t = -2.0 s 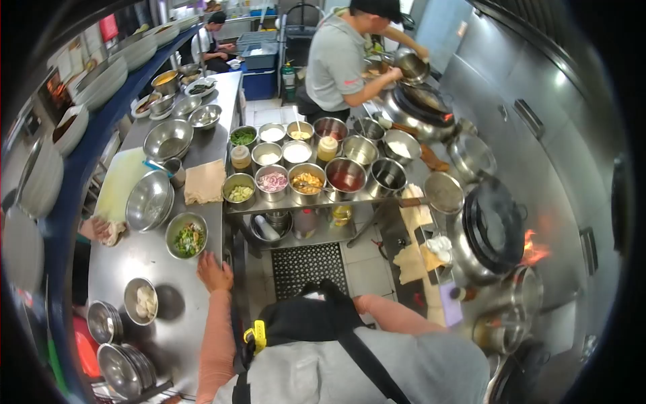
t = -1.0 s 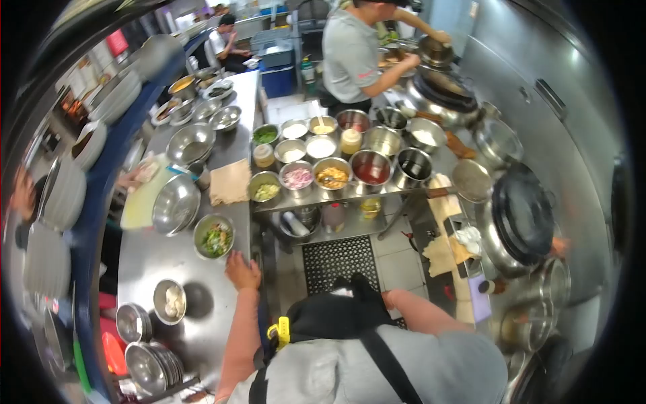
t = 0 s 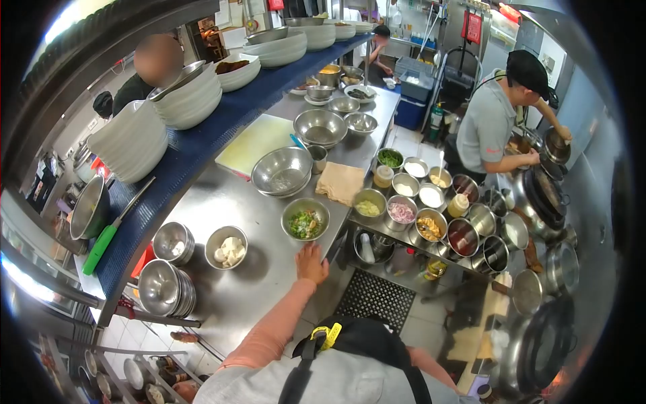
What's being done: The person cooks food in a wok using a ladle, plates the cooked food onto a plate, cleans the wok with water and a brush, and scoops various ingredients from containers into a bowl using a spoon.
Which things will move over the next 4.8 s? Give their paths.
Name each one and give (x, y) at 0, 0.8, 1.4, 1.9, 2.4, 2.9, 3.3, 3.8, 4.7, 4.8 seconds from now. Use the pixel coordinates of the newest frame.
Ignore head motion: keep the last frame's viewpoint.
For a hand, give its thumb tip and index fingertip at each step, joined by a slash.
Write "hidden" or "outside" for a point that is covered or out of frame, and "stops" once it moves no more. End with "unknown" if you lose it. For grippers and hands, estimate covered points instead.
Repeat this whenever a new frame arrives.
small steel bowl of white food pieces: (226, 247) (226, 247) (226, 247) (226, 248) (229, 256) (453, 267) (526, 287) (527, 291) stops
tan-yellow cloth: (467, 343) (467, 343) (467, 343) (467, 343) (467, 343) (467, 343) (467, 343) (467, 343) (484, 350) (466, 346)
left hand: (325, 260)/(319, 246) (325, 261)/(318, 246) (314, 255)/(306, 246) (228, 265)/(229, 268) (225, 269)/(226, 268) (443, 264)/(443, 261) (521, 274)/(520, 273) (525, 284)/(523, 282) (486, 342)/(489, 340) (493, 344)/(497, 341)
right hand: (398, 358)/(400, 357) (403, 359)/(405, 358) (409, 360)/(411, 358) (399, 348)/(401, 346) (406, 347)/(406, 345) (424, 365)/(424, 365) (415, 390)/(414, 391) (450, 360)/(448, 366) (469, 348)/(464, 348) (446, 357)/(443, 359)

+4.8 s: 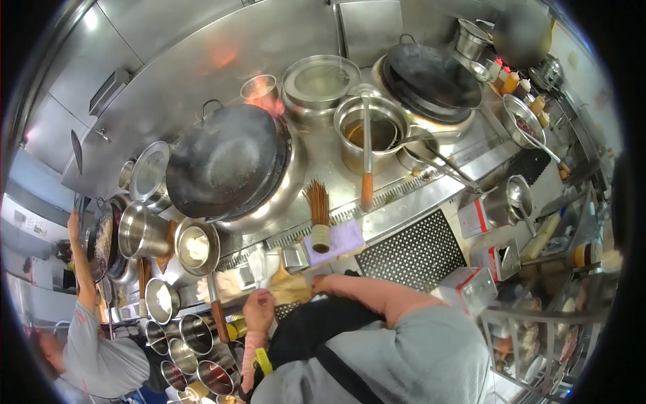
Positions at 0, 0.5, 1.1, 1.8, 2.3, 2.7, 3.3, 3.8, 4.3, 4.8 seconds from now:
long steel ladle with wooden handle: (367, 147) (368, 146) (360, 80) (373, 54) (423, 60) (438, 63) (392, 119) (367, 142) (363, 139) (368, 152)
tan-yellow cloth: (289, 287) (282, 276) stops
left hand: (271, 298)/(265, 293) (269, 275)/(265, 268) (254, 303)/(249, 297) (257, 307)/(254, 301) (261, 307)/(257, 300) (256, 285)/(243, 273) (272, 281)/(252, 259) (275, 279)/(256, 257) stops
right hand: (312, 295)/(315, 291) (368, 175)/(364, 181) (359, 106)/(359, 101) (388, 42)/(384, 41) (432, 51)/(429, 51) (445, 85)/(447, 84) (390, 182)/(400, 152) (380, 205)/(377, 176) (380, 199)/(378, 174) (481, 152)/(480, 151)

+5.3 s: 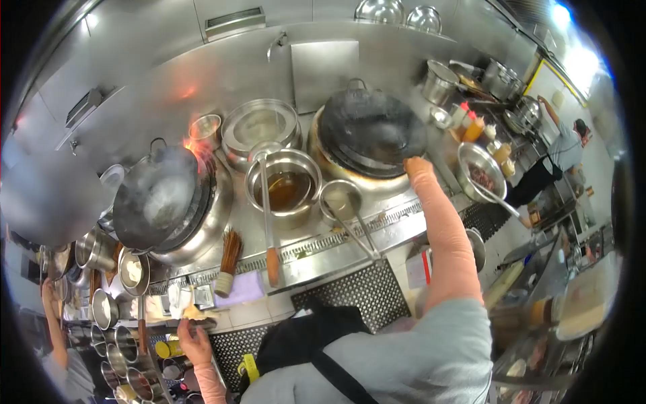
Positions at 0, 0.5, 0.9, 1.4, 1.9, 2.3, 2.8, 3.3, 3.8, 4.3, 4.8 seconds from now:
long steel ladle with wooden handle: (266, 210) (266, 210) (266, 210) (266, 210) (266, 210) (266, 210) (263, 202) (208, 201) (159, 249) (145, 245) (130, 243)
large black wok with loop handles: (155, 198) (155, 198) (155, 198) (155, 198) (155, 198) (155, 198) (155, 200) (153, 212) (143, 238) (137, 249) (132, 250)
white cloth: (179, 299) (179, 299) (179, 299) (175, 293) (151, 291) (134, 284) (145, 251) (145, 272) (140, 305) (138, 315) (137, 314)
left hand: (197, 328)/(185, 320) (217, 330)/(206, 321) (197, 320)/(182, 311) (187, 309)/(172, 290) (143, 302)/(151, 289) (120, 274)/(133, 272) (140, 243)/(144, 242) (140, 266)/(143, 266) (136, 300)/(136, 301) (132, 310)/(133, 312) (130, 310)/(131, 310)
right hand: (406, 168)/(407, 165) (411, 159)/(413, 158) (404, 166)/(404, 155) (225, 327)/(226, 320) (245, 319)/(249, 306) (245, 318)/(248, 311) (249, 257)/(246, 232) (177, 282)/(183, 244) (145, 320)/(140, 287) (133, 312)/(130, 285) (118, 307)/(114, 283)

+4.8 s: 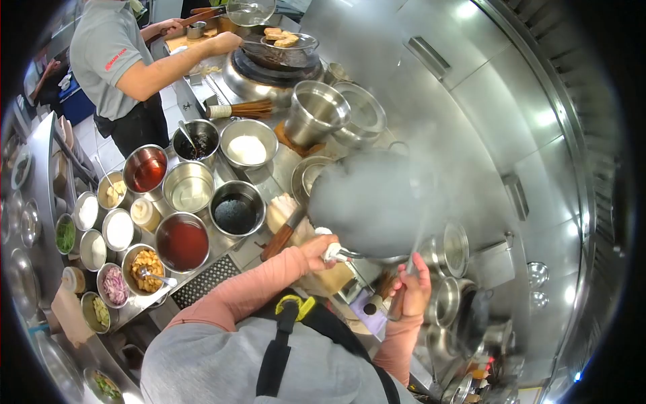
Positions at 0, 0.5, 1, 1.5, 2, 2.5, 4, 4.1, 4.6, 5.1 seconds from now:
small steel bowl of chopped green vegetables: (104, 386) (104, 386) (104, 386) (104, 386) (104, 386) (104, 386) (104, 386) (104, 386) (105, 388) (101, 362)
long steel ladle with wooden handle: (420, 234) (419, 219) (416, 213) (421, 209) (441, 250) (445, 328) (416, 243) (411, 239) (410, 253) (460, 268)
large black wok with loop handles: (374, 204) (372, 195) (379, 187) (391, 179) (399, 205) (398, 198) stops
white cloth: (330, 246) (332, 244) (332, 242) (336, 246) (351, 248) (376, 220) (340, 272) stops
left hand: (340, 241)/(342, 244) (339, 237)/(349, 240) (341, 231)/(354, 237) (343, 236)/(358, 244) (358, 243)/(362, 247) (384, 221)/(382, 222) (220, 301)/(220, 296) (176, 322)/(177, 318) (109, 394)/(106, 385) (111, 383)/(96, 365)
right hand: (404, 274)/(415, 254) (404, 262)/(414, 244) (395, 252)/(408, 232) (393, 259)/(409, 236) (412, 293)/(435, 277) (433, 339)/(444, 335) (405, 288)/(412, 270) (402, 283)/(408, 266) (407, 290)/(423, 275) (457, 281)/(459, 277)

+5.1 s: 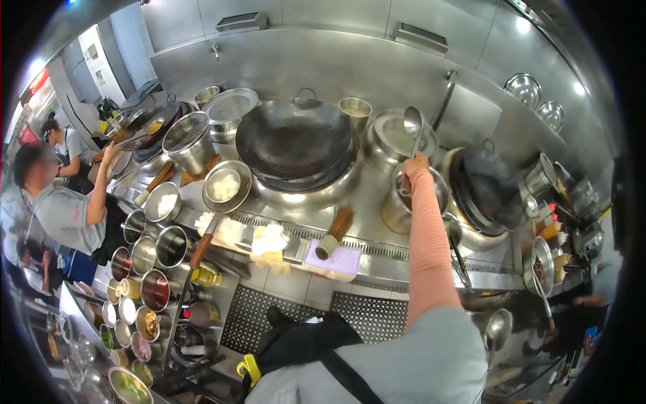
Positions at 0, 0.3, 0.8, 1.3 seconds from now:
small steel bowl of chopped green vegetables: (130, 387) (139, 295) (255, 148) (300, 141)
long steel ladle with wooden handle: (416, 146) (416, 148) (389, 143) (301, 156)
left hand: (143, 402)/(136, 397) (130, 317)/(131, 315) (229, 157)/(229, 155) (284, 139)/(284, 139)
right hand: (410, 161)/(410, 156) (410, 161)/(408, 160) (403, 149)/(395, 150) (301, 180)/(312, 170)

